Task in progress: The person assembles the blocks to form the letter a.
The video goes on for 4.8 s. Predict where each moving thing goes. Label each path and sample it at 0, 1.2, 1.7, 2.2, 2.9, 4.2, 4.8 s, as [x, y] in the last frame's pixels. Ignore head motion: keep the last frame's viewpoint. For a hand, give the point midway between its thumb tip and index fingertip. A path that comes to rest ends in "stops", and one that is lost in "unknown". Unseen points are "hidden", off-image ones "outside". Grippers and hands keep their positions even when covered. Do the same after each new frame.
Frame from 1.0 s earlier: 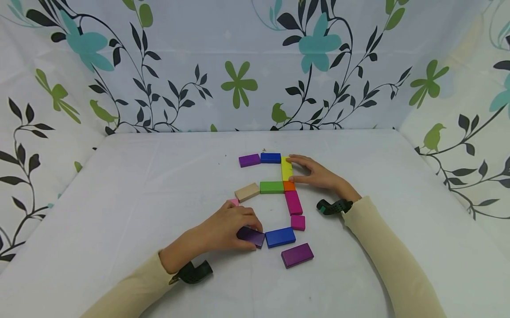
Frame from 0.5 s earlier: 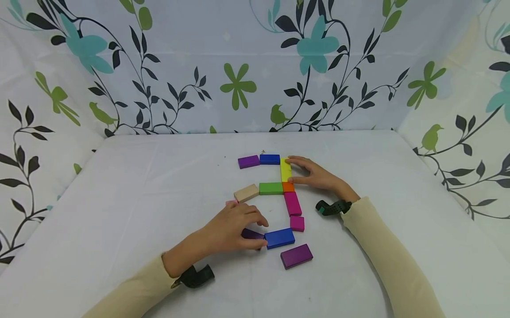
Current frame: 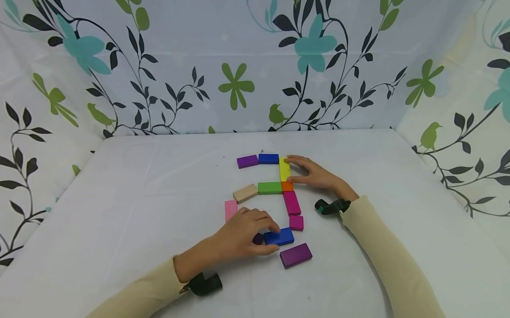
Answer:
purple rectangular block: [296, 255] [297, 258] [298, 257] [303, 249] [316, 240] [320, 228] [318, 226]
left hand: [274, 241] [287, 259] [290, 256] [294, 248] [307, 240] [312, 227] [309, 226]

